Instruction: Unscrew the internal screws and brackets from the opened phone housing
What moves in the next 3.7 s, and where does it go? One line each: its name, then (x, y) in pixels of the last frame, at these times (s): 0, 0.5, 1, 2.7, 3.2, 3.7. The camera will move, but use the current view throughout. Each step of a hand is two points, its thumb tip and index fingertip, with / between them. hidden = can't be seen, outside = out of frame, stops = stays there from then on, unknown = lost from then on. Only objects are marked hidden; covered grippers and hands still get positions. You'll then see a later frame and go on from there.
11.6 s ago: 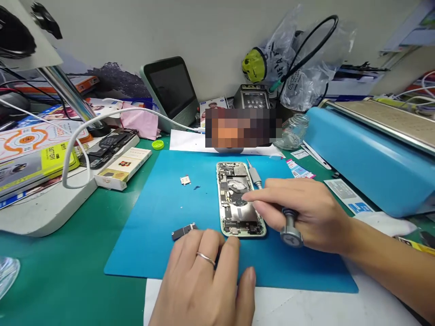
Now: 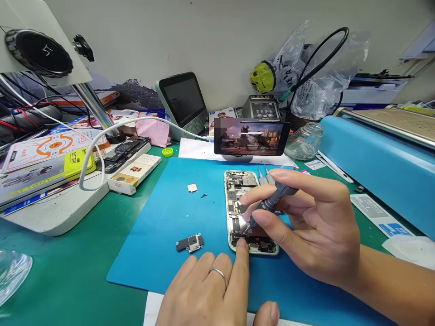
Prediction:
dark gray precision screwdriver: (270, 202) (269, 205) (273, 207) (249, 200) (244, 199) (242, 204)
right hand: (254, 212)/(270, 174) (251, 218)/(264, 181) (253, 222)/(268, 183) (238, 214)/(242, 173) (234, 211)/(236, 173) (240, 212)/(236, 177)

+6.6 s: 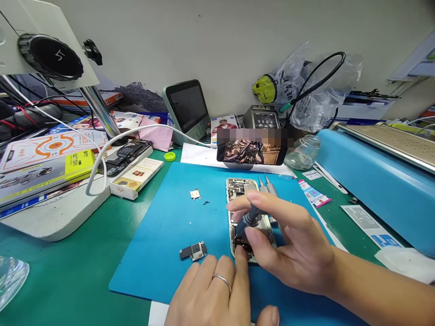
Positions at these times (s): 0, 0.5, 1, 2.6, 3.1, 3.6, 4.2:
dark gray precision screwdriver: (250, 217) (250, 211) (248, 215) (251, 218) (255, 214) (261, 218) (270, 219)
right hand: (246, 228)/(244, 197) (240, 220)/(245, 184) (240, 222)/(241, 185) (244, 227)/(246, 191) (247, 219)/(250, 187) (249, 225)/(259, 195) (254, 228)/(275, 196)

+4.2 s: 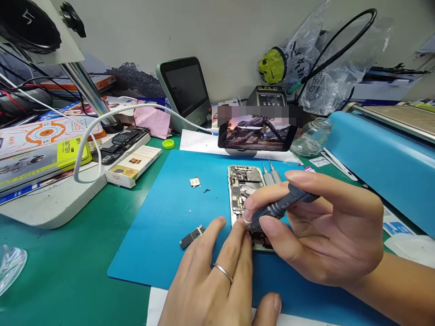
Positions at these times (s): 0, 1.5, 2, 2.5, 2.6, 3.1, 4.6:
dark gray precision screwdriver: (280, 206) (289, 187) (287, 188) (285, 191) (287, 192) (323, 196) (342, 203)
right hand: (259, 216)/(292, 176) (262, 199)/(295, 149) (264, 198)/(292, 151) (261, 199)/(295, 151) (262, 199)/(298, 149) (332, 195)/(304, 198) (382, 191)/(348, 181)

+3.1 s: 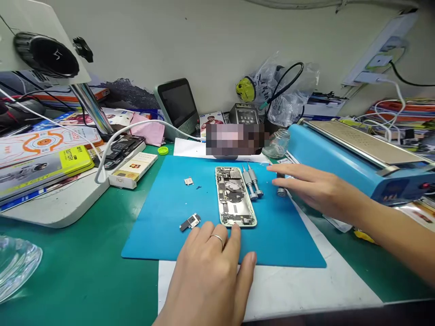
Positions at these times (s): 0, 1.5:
right hand: (286, 182)/(269, 186) (301, 174)/(288, 170)

